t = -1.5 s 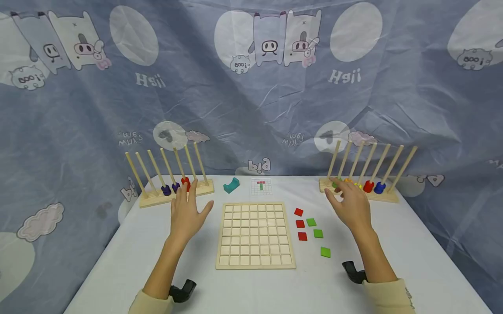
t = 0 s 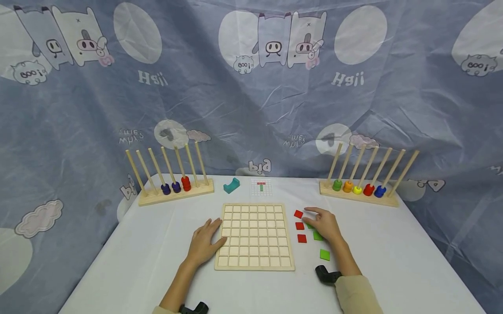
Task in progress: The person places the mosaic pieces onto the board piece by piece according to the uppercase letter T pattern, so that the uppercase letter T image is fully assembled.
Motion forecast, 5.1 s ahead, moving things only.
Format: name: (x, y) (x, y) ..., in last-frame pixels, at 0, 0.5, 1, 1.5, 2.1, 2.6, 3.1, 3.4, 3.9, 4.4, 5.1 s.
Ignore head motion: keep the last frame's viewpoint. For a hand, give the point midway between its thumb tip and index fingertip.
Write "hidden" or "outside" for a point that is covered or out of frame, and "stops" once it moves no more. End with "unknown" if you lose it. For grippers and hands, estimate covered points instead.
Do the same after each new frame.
red square tile: (298, 214) (299, 214) (297, 213) (280, 221) (269, 214) stops
right hand: (309, 214) (306, 215) (304, 215) (288, 222) (277, 216) (278, 215) (276, 216) (276, 216) (280, 219) (305, 222) (310, 225)

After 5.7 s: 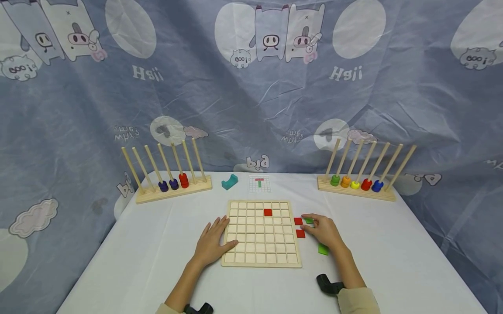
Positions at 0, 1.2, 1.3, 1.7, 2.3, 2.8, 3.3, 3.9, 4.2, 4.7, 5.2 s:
red square tile: (298, 221) (298, 221) (298, 221) (299, 222) (294, 225) (275, 226) (261, 218) (259, 212) stops
right hand: (307, 222) (306, 222) (306, 222) (306, 223) (302, 226) (282, 226) (269, 218) (267, 213) stops

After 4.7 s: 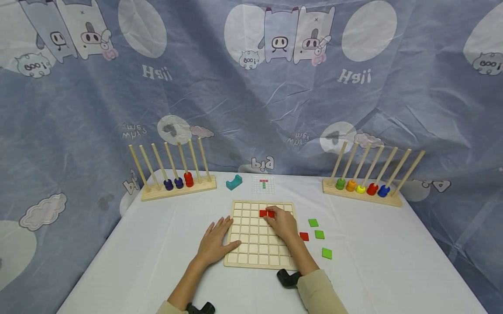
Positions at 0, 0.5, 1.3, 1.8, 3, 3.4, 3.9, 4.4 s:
right hand: (271, 214) (271, 215) (300, 225) (312, 234) (312, 239) (313, 238) (314, 237) (307, 236)

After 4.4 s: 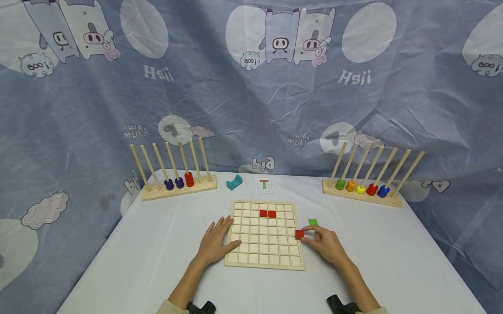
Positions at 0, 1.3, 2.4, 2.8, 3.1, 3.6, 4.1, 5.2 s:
red square tile: (299, 234) (259, 219) (254, 212) stops
right hand: (307, 235) (267, 220) (261, 213) (262, 213) (262, 213) (262, 214) (271, 214) (321, 222)

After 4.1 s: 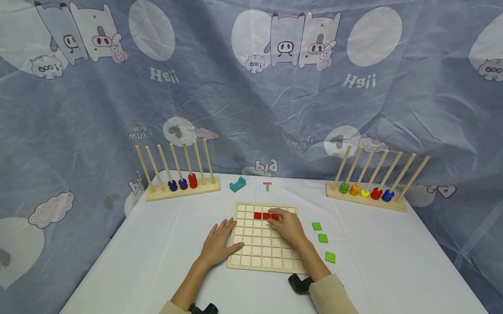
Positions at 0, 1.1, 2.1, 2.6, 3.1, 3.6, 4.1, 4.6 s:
green square tile: (317, 226) (317, 226) (317, 226) (317, 225) (316, 225) (317, 224) (311, 225) (289, 226)
right hand: (274, 216) (325, 226) (326, 227) (325, 226) (324, 226) (325, 225) (318, 226) (297, 228)

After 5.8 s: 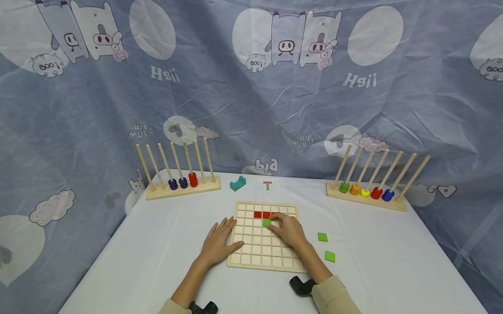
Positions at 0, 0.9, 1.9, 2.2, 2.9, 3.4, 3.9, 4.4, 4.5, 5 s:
green square tile: (322, 236) (322, 236) (322, 236) (322, 236) (323, 236) (322, 236) (322, 237) (317, 236) (313, 235) (285, 232)
right hand: (274, 223) (277, 225) (326, 235) (329, 236) (329, 238) (329, 237) (330, 237) (324, 237) (320, 236) (291, 233)

